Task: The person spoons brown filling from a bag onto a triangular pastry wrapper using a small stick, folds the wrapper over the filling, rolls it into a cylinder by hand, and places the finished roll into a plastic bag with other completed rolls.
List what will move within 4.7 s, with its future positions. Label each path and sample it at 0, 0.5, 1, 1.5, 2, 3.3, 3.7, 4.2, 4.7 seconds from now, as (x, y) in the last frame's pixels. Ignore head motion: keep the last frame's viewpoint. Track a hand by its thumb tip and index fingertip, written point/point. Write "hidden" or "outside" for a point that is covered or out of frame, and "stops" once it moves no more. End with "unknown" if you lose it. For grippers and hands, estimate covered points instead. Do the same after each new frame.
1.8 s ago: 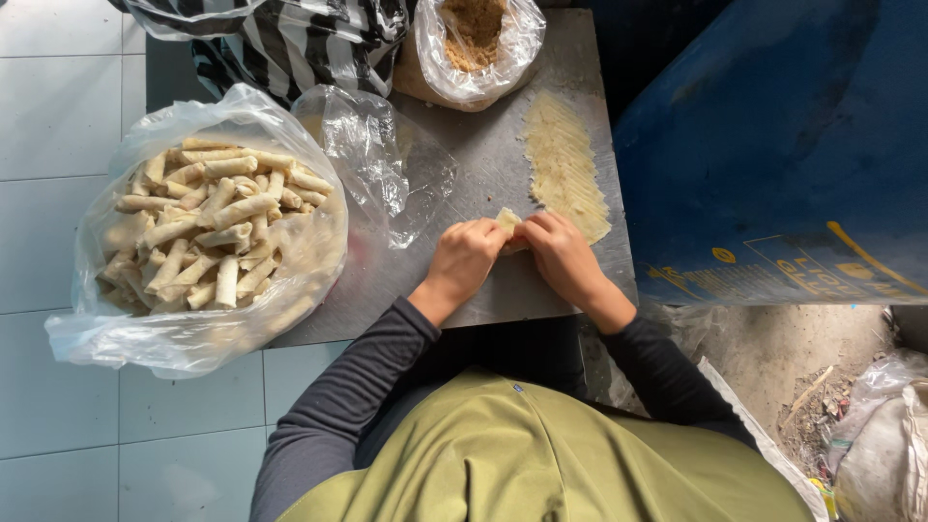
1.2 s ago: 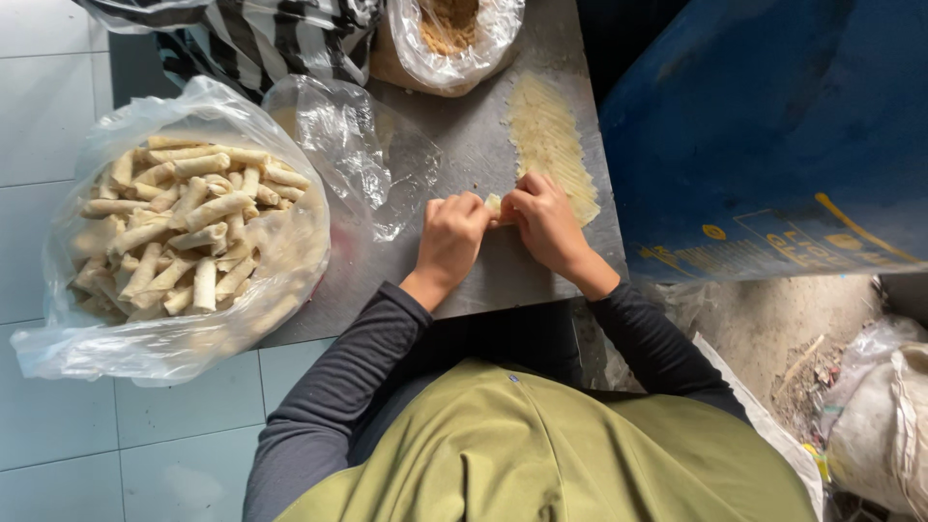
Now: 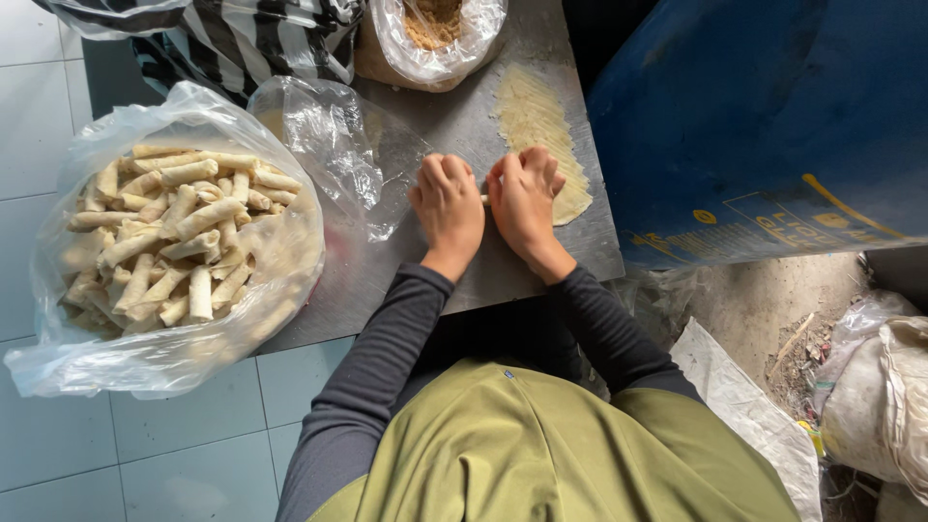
pale pastry wrapper / roll: (484, 199) (468, 171) (367, 167) (223, 160) stops
pale pastry wrapper / roll: hidden hidden hidden hidden (549, 194) (485, 203) stops
left hand: (475, 173)/(463, 169) (481, 171)/(469, 161) (209, 129)/(168, 103) (530, 210)/(530, 204) (542, 204)/(537, 190) (466, 218)/(450, 207) (474, 222)/(457, 213) (470, 222)/(464, 211) (474, 208)/(469, 199)
right hand: (489, 179)/(496, 172) (582, 166)/(574, 163) (559, 209)/(565, 192) (549, 213)/(548, 204) (557, 195)/(561, 191) (513, 177)/(512, 165) (463, 43)/(462, 25) (453, 44)/(451, 13) outside

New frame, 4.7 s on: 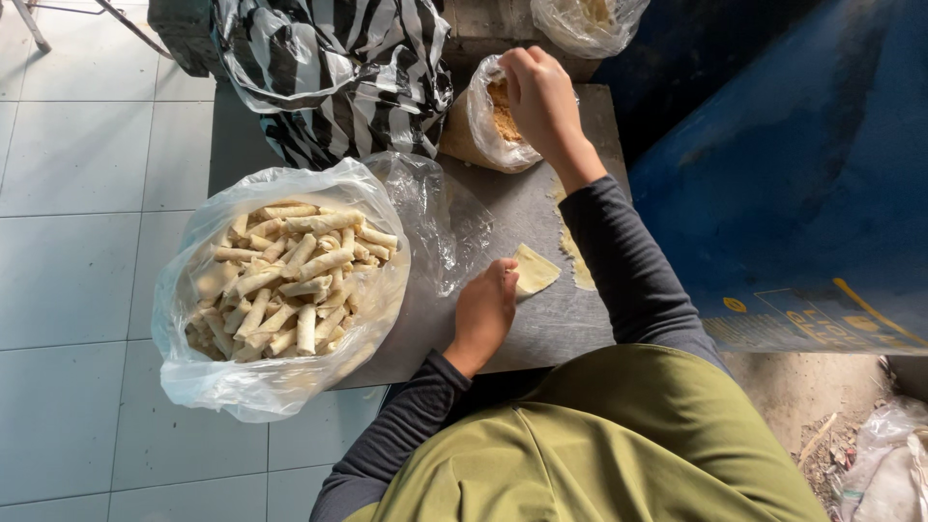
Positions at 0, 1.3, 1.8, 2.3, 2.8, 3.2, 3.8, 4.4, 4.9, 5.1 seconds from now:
pale pastry wrapper / roll: (532, 271) (521, 269) (520, 264) (518, 266) (526, 267) (524, 268) (521, 263) (519, 260) (511, 250) (516, 252)
small clear plastic spoon: hidden (548, 171) (534, 270) (548, 283) hidden hidden hidden hidden hidden hidden
right hand: (506, 71)/(505, 68) (598, 155)/(588, 157) (562, 275)/(555, 270) (573, 303)/(572, 297) (533, 157)/(561, 113) (544, 283)/(551, 278) (531, 285)/(525, 271) (518, 289)/(521, 276) (526, 264)/(527, 262) (525, 270)/(529, 267)

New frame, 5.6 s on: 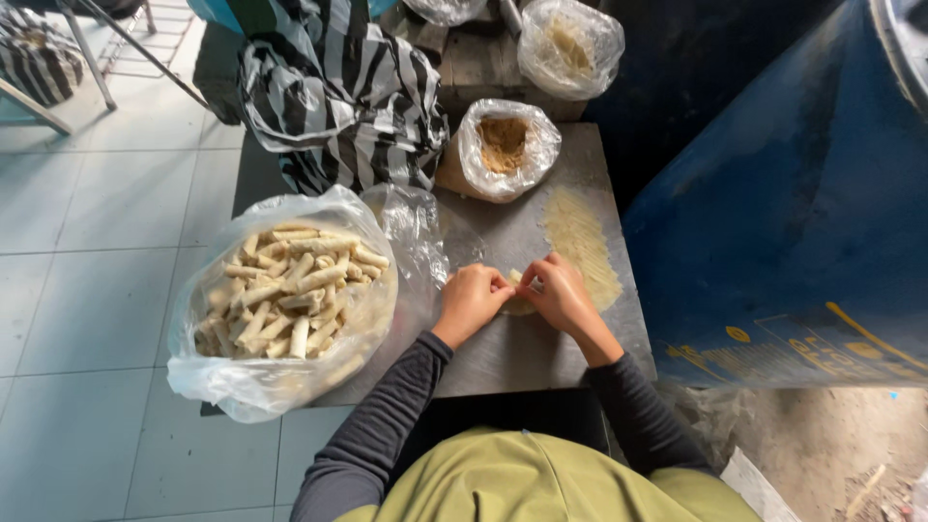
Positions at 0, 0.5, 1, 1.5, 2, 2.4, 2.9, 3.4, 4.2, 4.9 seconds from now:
pale pastry wrapper / roll: (515, 280) (515, 284) (515, 279) (514, 267) (539, 258) (469, 281) (311, 332) stops
left hand: (513, 289)/(504, 289) (513, 291)/(504, 290) (509, 283)/(502, 280) (507, 293)/(495, 284) (511, 312)/(498, 304) (519, 312)/(509, 299) (514, 314)/(503, 302) stops
right hand: (523, 291)/(528, 286) (526, 291)/(528, 287) (526, 284)/(528, 280) (519, 270)/(522, 253) (535, 261)/(533, 255) (394, 299)/(387, 277) (595, 169)/(571, 145) (632, 207)/(601, 179) (567, 262)/(533, 261) (537, 179)/(534, 162)

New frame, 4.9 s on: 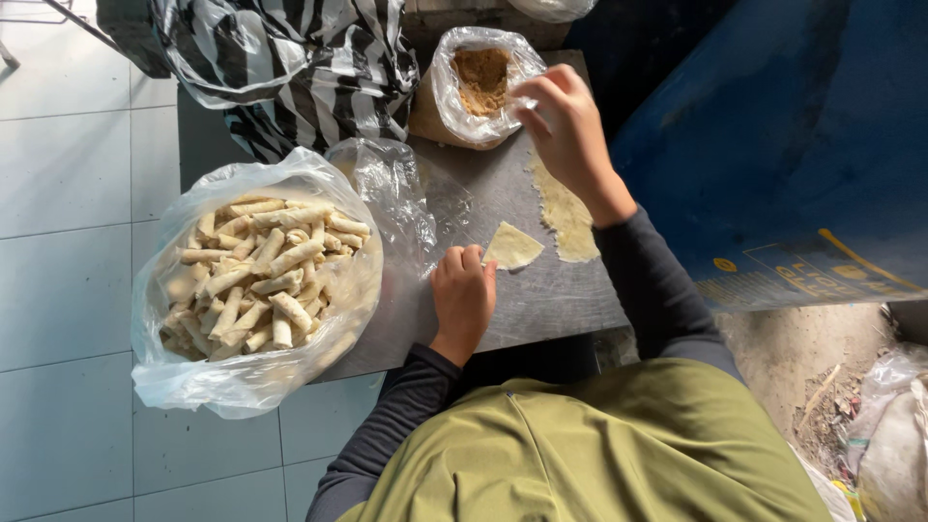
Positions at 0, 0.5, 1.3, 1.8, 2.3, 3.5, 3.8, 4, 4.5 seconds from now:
small clear plastic spoon: hidden hidden hidden hidden hidden (510, 72) (532, 175) (528, 230) (525, 254)
left hand: (496, 265)/(480, 251) (495, 264)/(486, 258) (495, 268)/(486, 259) (494, 266)/(483, 256) (495, 264)/(487, 260) (490, 255)/(482, 242) (487, 253)/(479, 239) (488, 254)/(480, 240) (485, 247)/(476, 233)
right hand: (519, 118)/(516, 99) outside (544, 235)/(512, 227) (564, 232)/(539, 226) (479, 107)/(476, 87) (547, 52)/(533, 56) (577, 159)/(566, 160) (562, 220)/(551, 220) (557, 261)/(546, 258)

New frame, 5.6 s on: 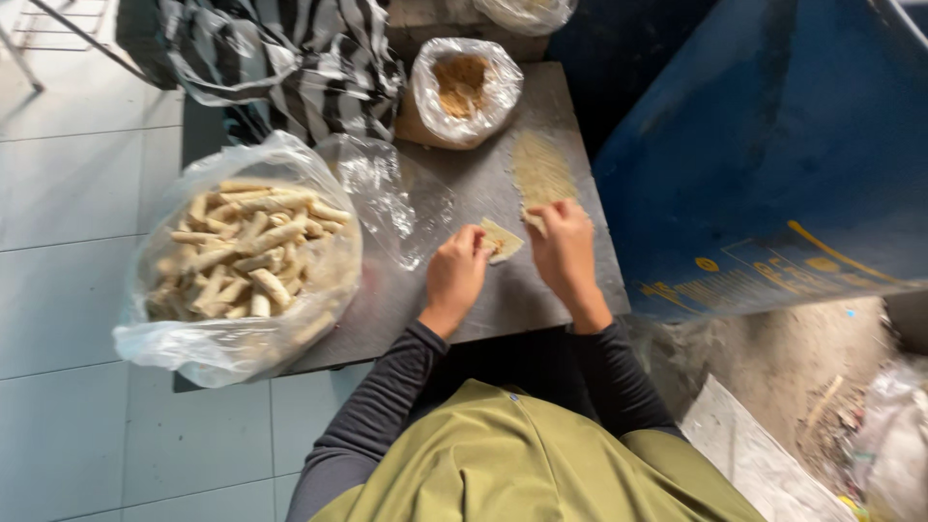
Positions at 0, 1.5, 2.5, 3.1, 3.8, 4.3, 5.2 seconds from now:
pale pastry wrapper / roll: (499, 242) (496, 233) (490, 226) (487, 217) (486, 217) (483, 218) (481, 207)
left hand: (488, 246)/(479, 234) (489, 238)/(481, 229) (486, 237)/(486, 238) (477, 222)/(483, 223) (487, 219)/(481, 219) (483, 223)/(478, 220) (494, 210)/(482, 204)
right hand: (528, 223)/(529, 206) (515, 235)/(521, 225) (500, 250)/(493, 241) (501, 226)/(500, 223) (500, 223)/(501, 219) (499, 224)/(497, 218) (566, 200)/(571, 199)

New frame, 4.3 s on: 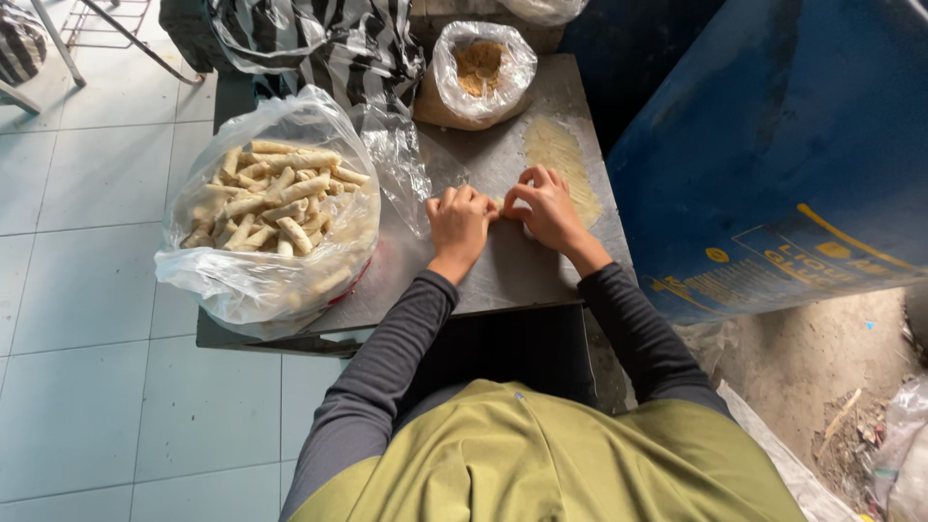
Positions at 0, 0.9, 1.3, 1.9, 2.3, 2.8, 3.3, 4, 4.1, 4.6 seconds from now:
pale pastry wrapper / roll: hidden hidden hidden hidden (603, 200) (514, 230) (493, 239) stops
triangular pastry wrapper: hidden hidden hidden hidden (606, 197) (525, 217) (523, 206) (532, 212) stops
small clear plastic spoon: hidden hidden hidden (482, 88) (482, 88) (482, 88) (482, 88) (487, 71) (485, 68) (499, 76)
left hand: (496, 212)/(491, 210) (507, 196)/(496, 190) (300, 178)/(282, 162) (551, 242)/(547, 232) (562, 229)/(558, 222) (497, 224)/(504, 223) (469, 243)/(468, 235) (478, 246)/(473, 247) stops
right hand: (511, 214)/(510, 208) (578, 189)/(583, 188) (589, 225)/(595, 219) (563, 242)/(566, 237) (617, 186)/(611, 183) (531, 207)/(526, 206) (519, 218)/(520, 203) (483, 78)/(487, 69) (485, 74)/(488, 67) (512, 71)/(512, 73)

